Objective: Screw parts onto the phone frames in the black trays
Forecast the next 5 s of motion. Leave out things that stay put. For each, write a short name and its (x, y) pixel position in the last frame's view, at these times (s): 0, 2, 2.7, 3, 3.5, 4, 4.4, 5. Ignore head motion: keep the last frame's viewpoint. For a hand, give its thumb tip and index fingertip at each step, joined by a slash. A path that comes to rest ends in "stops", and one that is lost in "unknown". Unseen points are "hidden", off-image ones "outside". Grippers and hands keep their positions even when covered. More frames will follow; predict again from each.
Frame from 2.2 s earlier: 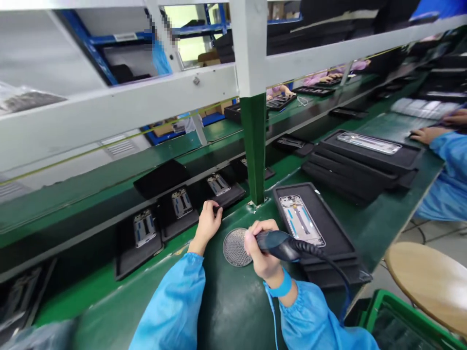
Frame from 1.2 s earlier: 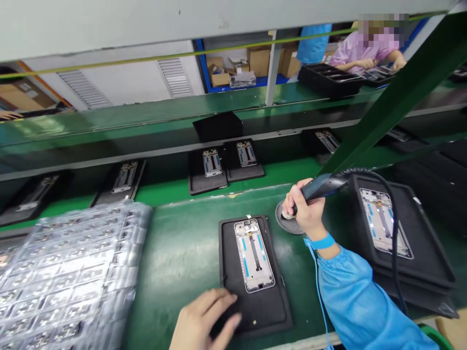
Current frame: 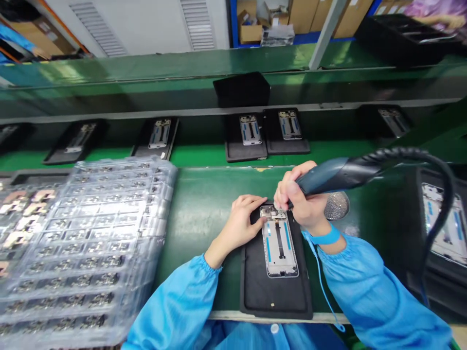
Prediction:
dark electric screwdriver: (332, 177) (349, 204) (393, 205) (394, 202) (410, 191) (407, 166) (403, 165) (387, 196)
black tray with phone frame: (276, 261) (276, 261) (276, 261) (276, 261) (275, 252) (275, 220) (277, 216) (277, 216)
left hand: (265, 217)/(270, 201) (92, 155)/(78, 162) (286, 272)/(288, 273) (283, 267)/(287, 268) (276, 260)/(273, 245) (275, 231)/(272, 213) (277, 231)/(272, 214) (281, 228)/(281, 209)
right hand: (289, 183)/(296, 182) (320, 203)/(337, 198) (332, 189)/(345, 191) (332, 188)/(345, 190) (362, 174)/(370, 181) (359, 159)/(365, 165) (356, 159)/(363, 165) (352, 198)/(350, 195)

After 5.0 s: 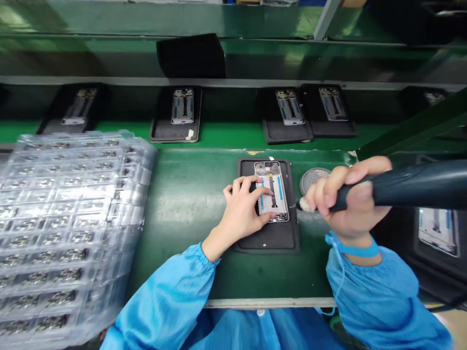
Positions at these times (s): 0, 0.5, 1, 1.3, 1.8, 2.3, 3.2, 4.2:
dark electric screwdriver: (398, 188) (357, 199) (354, 203) (404, 192) (454, 172) (422, 163) (375, 158) (400, 173)
black tray with phone frame: (267, 204) (267, 204) (267, 204) (263, 203) (278, 93) stops
black tray with phone frame: (286, 115) (286, 115) (286, 115) (286, 115) (316, 105) (334, 115) hidden (261, 252)
left hand: (270, 216)/(270, 197) (273, 215)/(272, 197) (273, 214)/(272, 196) (267, 248)/(264, 206) (284, 142)/(283, 126) (284, 139)/(294, 135) unknown
right hand: (357, 188)/(350, 185) (299, 207)/(305, 200) (287, 209)/(299, 206) (362, 188)/(353, 190) (413, 149)/(400, 162) (384, 147)/(377, 158) (336, 147)/(338, 155) (334, 170)/(331, 173)

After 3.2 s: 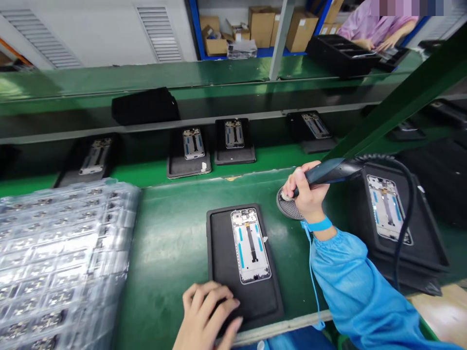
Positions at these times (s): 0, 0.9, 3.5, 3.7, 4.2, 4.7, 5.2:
dark electric screwdriver: (327, 173) (329, 189) (337, 211) hidden hidden hidden (359, 185)
black tray with phone frame: hidden (253, 278) (253, 278) (253, 278) (253, 278) (253, 278) (245, 255)
right hand: (294, 169)/(302, 173) (284, 193)/(291, 192) (282, 204)/(295, 204) unknown

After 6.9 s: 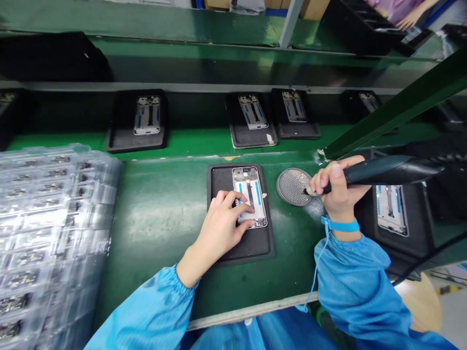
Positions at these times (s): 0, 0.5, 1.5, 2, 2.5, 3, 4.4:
dark electric screwdriver: (376, 172) (362, 203) (321, 214) (392, 193) (373, 161) (368, 164) (296, 167)
black tray with phone frame: (240, 213) (240, 213) (240, 214) (222, 148) (235, 112) stops
black tray with phone frame and white tape: (251, 120) (251, 120) (251, 120) (251, 120) (280, 113) (282, 151) (251, 249)
left hand: (247, 219)/(252, 213) (253, 218)/(257, 214) (262, 261)/(254, 217) (222, 176)/(224, 155) (258, 140)/(266, 139) (240, 180)/(255, 183) (245, 206)/(243, 191)
right hand: (330, 164)/(337, 171) (324, 203)/(320, 197) (259, 219)/(272, 214) (351, 172)/(356, 182) (334, 155)/(338, 162) (335, 157)/(337, 164) (253, 173)/(266, 171)

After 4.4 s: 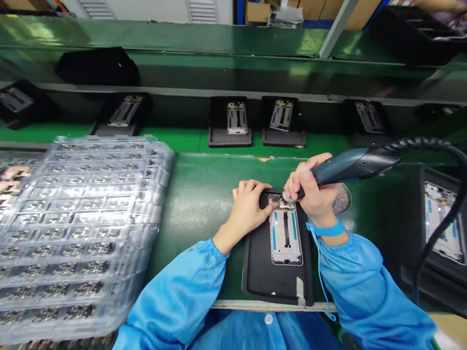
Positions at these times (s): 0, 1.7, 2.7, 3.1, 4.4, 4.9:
dark electric screwdriver: (343, 168) (328, 193) (417, 189) (426, 189) (441, 177) (391, 205)
left hand: (272, 205)/(271, 190) (71, 99)/(70, 116) (282, 253)/(286, 258) (281, 254)/(284, 246) (283, 218)/(286, 207) (282, 218)/(288, 211)
right hand: (299, 169)/(307, 170) (291, 187)/(302, 187) (354, 173)/(358, 179) (374, 166)/(379, 177) (386, 165)/(390, 174) (330, 207)/(333, 206)

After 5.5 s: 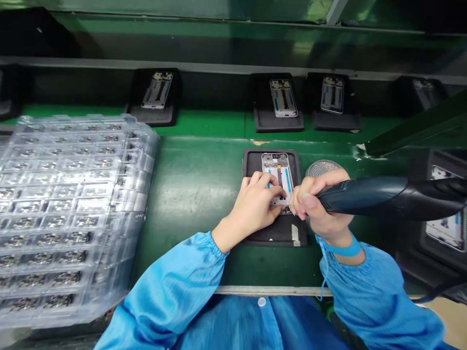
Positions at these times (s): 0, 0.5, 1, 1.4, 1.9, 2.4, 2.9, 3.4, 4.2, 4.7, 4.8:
dark electric screwdriver: (376, 197) (404, 197) (459, 186) (433, 163) (424, 159) (427, 159) (466, 170) (346, 150) (342, 155) (375, 158) (375, 159)
black tray with phone frame and white tape: (274, 197) (265, 202) (229, 96) (253, 88) stops
black tray with phone frame: (277, 103) (277, 103) (277, 103) (315, 84) (315, 153) (262, 230) (268, 235) stops
left hand: (278, 204)/(283, 198) (279, 253)/(271, 205) (236, 137)/(240, 119) (274, 127)/(281, 126) (256, 188)/(270, 191) (232, 276)/(248, 275) (259, 187)/(260, 174) (266, 190)/(265, 177) (267, 190)/(267, 177) (274, 196)/(276, 195) (274, 196)/(274, 197)
right hand: (298, 198)/(311, 192) (341, 190)/(347, 192) (396, 165)/(394, 173) (388, 148)/(385, 159) (380, 147)/(378, 155) (384, 147)/(383, 156) (380, 155)/(379, 161) (295, 154)/(304, 157) (290, 160)/(302, 160) (323, 158)/(322, 164) (321, 159)/(321, 165)

